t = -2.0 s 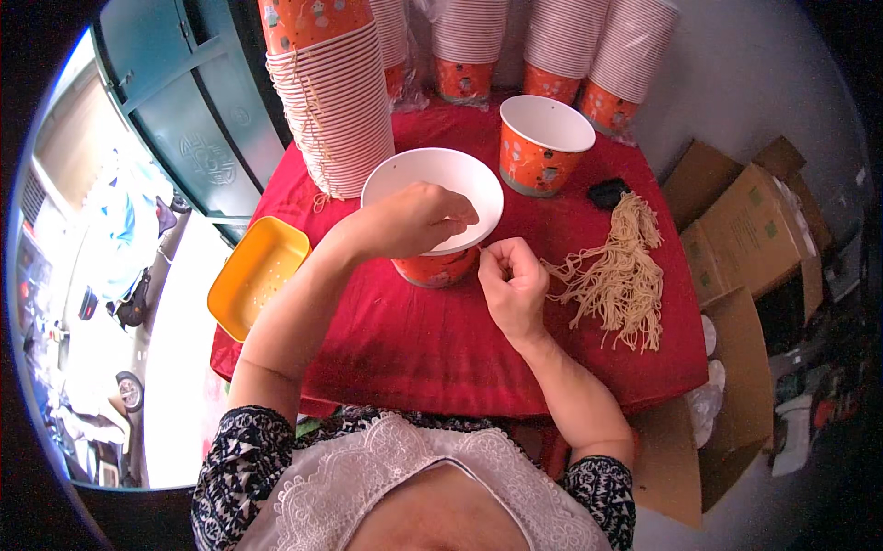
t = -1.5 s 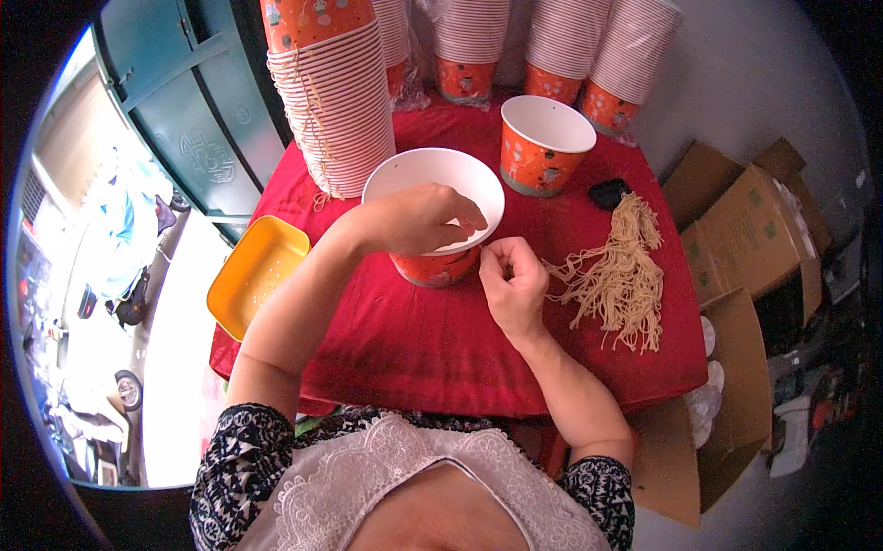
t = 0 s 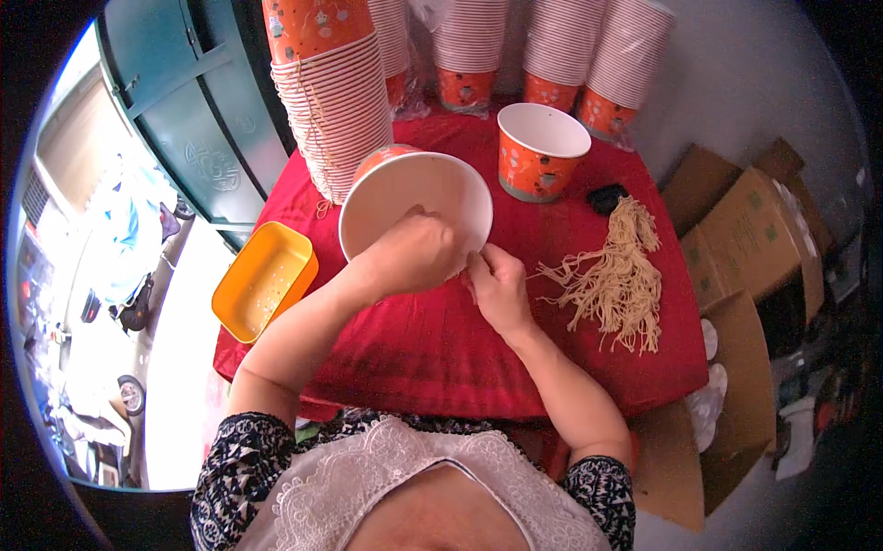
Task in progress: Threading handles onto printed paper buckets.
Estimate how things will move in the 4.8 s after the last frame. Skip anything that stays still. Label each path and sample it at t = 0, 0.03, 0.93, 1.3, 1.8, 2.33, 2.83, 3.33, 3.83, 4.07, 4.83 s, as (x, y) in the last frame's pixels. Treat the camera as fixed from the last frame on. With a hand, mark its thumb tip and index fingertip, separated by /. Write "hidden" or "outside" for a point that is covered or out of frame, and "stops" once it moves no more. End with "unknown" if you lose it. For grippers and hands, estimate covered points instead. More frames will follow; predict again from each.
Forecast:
beige string handle: (530, 277) (529, 277) (521, 270) (517, 267) (518, 269) (451, 267) stops
right hand: (471, 253)/(469, 272) (468, 253)/(466, 271) (465, 267)/(462, 262) (454, 270)/(451, 261) (452, 260)/(449, 252) (454, 260)/(458, 265) (457, 257)/(456, 246) (444, 258)/(444, 249) (451, 260)/(455, 255) stops

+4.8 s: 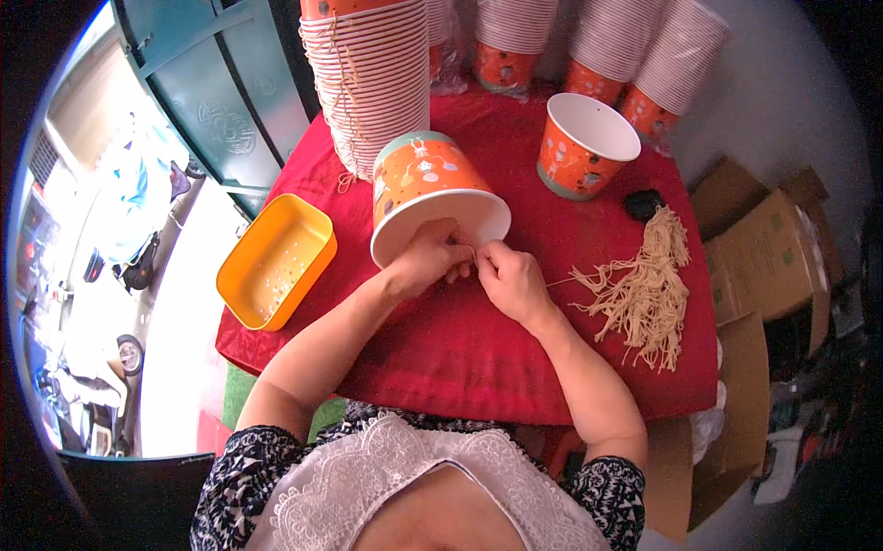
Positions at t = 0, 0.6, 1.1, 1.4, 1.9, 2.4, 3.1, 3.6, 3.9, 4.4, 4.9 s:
right hand: (481, 254)/(484, 253) (489, 249)/(489, 234) (490, 250)/(488, 236) (488, 244)/(483, 230) (488, 247)/(483, 240) (486, 251)/(483, 239) (484, 252)/(481, 240) (482, 255)/(482, 248) (488, 243)/(486, 222) (483, 239)/(481, 236) (482, 255)/(489, 251)

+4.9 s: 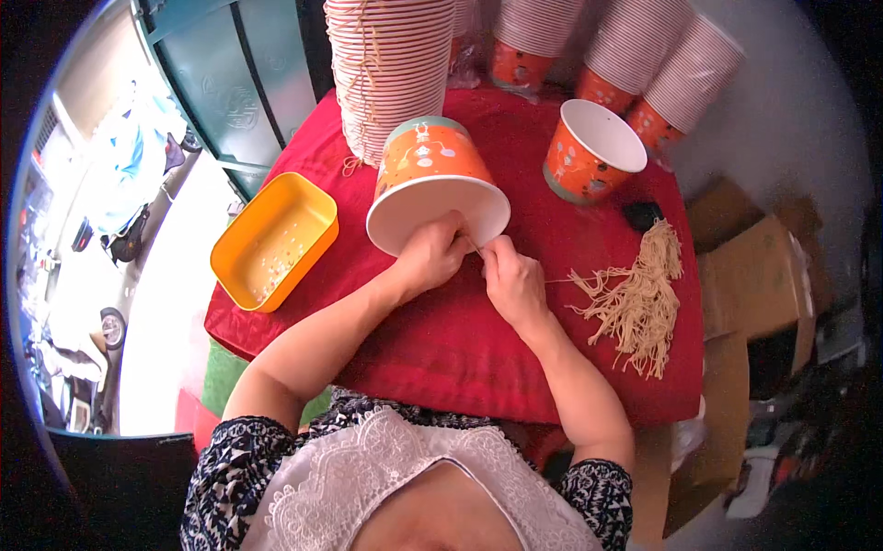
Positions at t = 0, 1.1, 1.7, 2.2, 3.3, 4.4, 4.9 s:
beige string handle: (476, 248) (488, 248) (489, 251) (503, 249) (485, 246) (478, 242) (473, 244)
left hand: (465, 238)/(464, 234) (481, 245)/(474, 244) (473, 252)/(479, 248) (468, 246)/(475, 242) (474, 249)/(476, 245) (474, 241)/(476, 242) (463, 239)/(469, 230)
right hand: (484, 251)/(491, 248) (488, 255)/(495, 254) (498, 242)/(501, 249) (525, 248)/(525, 239) (488, 248)/(494, 245) (482, 250)/(486, 241) (482, 244)/(484, 240)

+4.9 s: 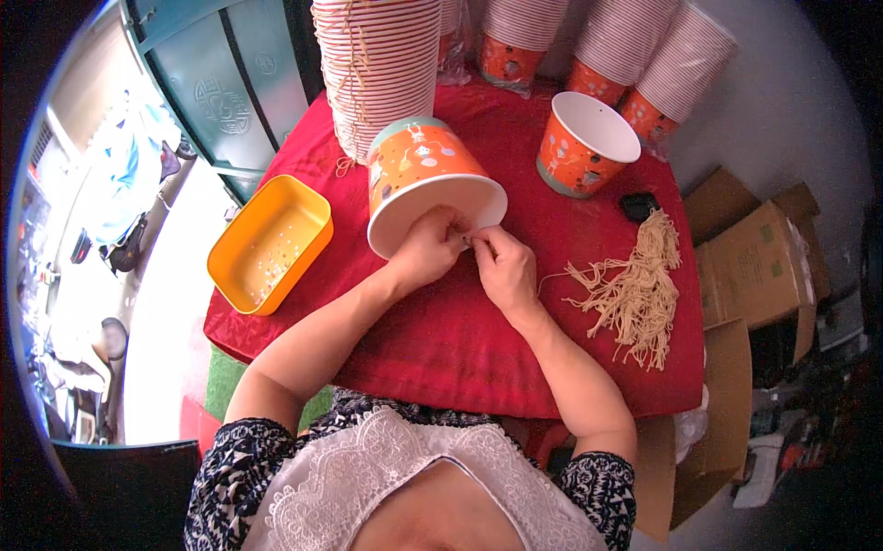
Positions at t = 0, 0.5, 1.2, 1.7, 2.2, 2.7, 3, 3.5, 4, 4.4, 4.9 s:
orange printed paper bucket: (433, 183) (436, 183) (436, 185) (435, 183) (438, 182) (435, 182) (434, 183) (432, 183) (441, 188) (458, 240) (439, 194)
beige string handle: (469, 240) (471, 239) (468, 242) (470, 244) (472, 242) (470, 243) (474, 248) (477, 252) (557, 275) (572, 307) (528, 177)
left hand: (458, 236)/(464, 227) (460, 247)/(460, 243) (464, 245)/(461, 241) (461, 244)/(458, 238) (459, 246)/(462, 241) (459, 242)/(460, 240) (453, 241)/(454, 237) (451, 238)/(445, 232) (466, 262)/(460, 250) (425, 315)/(453, 210) (428, 248)/(399, 132)
right hand: (477, 239)/(479, 236) (476, 241)/(483, 236) (475, 246)/(478, 242) (477, 245)/(475, 240) (478, 243)/(475, 240) (476, 242)/(477, 241) (485, 244)/(489, 245) (489, 250)/(492, 250) (493, 218)/(497, 228) (524, 178)/(520, 178) (549, 188)/(539, 168)

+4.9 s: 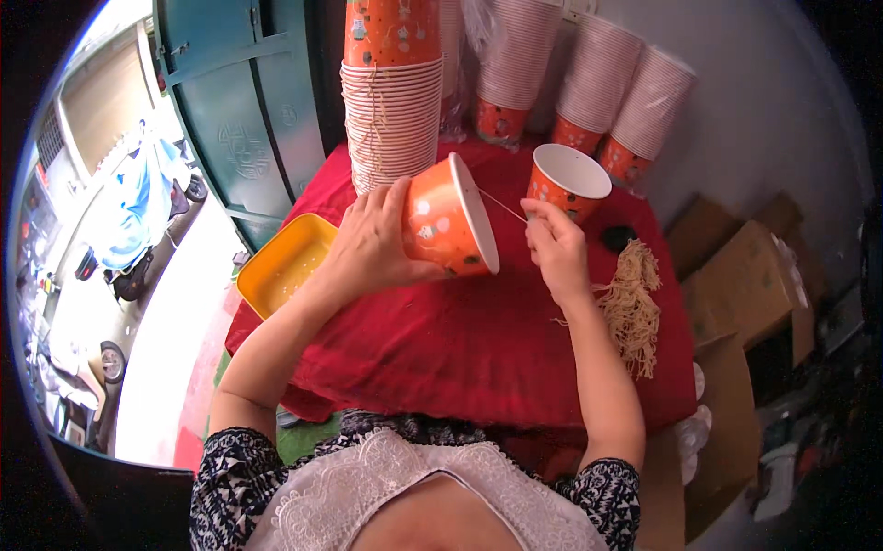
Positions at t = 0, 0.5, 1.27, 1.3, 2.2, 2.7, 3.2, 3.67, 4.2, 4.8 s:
orange printed paper bucket: (447, 218) (451, 208) (435, 242) stops
beige string handle: (515, 214) (547, 256) (531, 264) (530, 264) (497, 278) (491, 277) (490, 269) (491, 267) (493, 260) (481, 286)
left hand: (436, 271)/(415, 178) (451, 258)/(393, 200) (413, 331)/(404, 321) (420, 333)/(412, 317) (453, 322)/(453, 316) (430, 248)/(426, 246) (409, 232)/(404, 228) (411, 234)/(406, 230) (439, 258)/(452, 254) (446, 274)/(440, 273)
right hand: (531, 221)/(523, 206) (593, 282)/(553, 273) (585, 281)/(559, 284) (585, 282)/(559, 284) (473, 321)/(470, 307) (475, 304)/(485, 308) (462, 302)/(476, 307) (460, 297)/(473, 302) (458, 286)/(467, 286) (472, 290)/(482, 266)

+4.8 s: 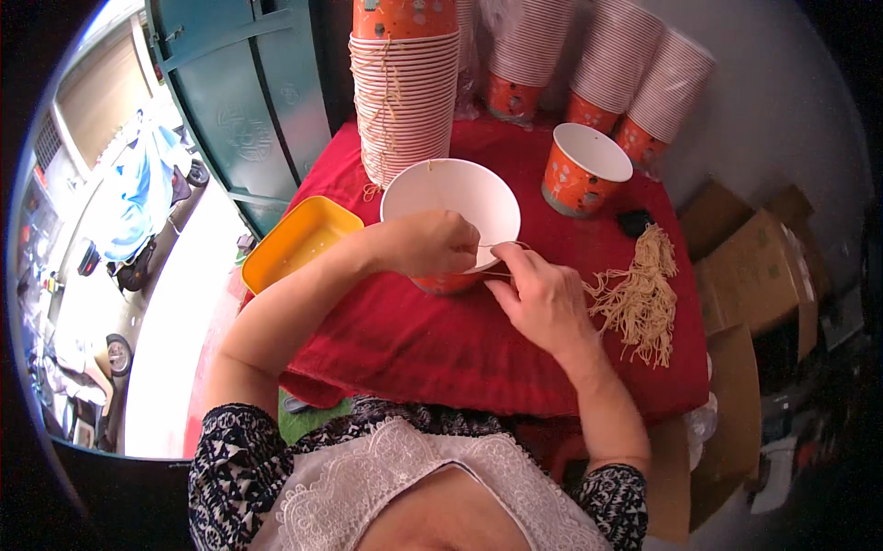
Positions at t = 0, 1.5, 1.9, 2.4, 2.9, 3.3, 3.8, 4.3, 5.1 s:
beige string handle: (504, 273) (486, 267) (489, 268) (498, 266) (470, 293) (421, 327) (421, 328) (419, 306) (411, 316)
left hand: (466, 260)/(458, 259) (475, 284)/(476, 272) (479, 272)/(481, 265) (476, 277)/(476, 273) (479, 278)/(480, 271) (475, 275)/(477, 272) (475, 274)/(478, 269) (483, 270)/(477, 274) (474, 278)/(477, 268)
right hand: (494, 277)/(505, 252) (500, 280)/(496, 273) (502, 277)/(497, 269) (518, 259)/(512, 246) (460, 336)/(451, 325) (499, 274)/(497, 258) (490, 271)/(490, 265) (495, 270)/(495, 268) (493, 267)/(497, 259)

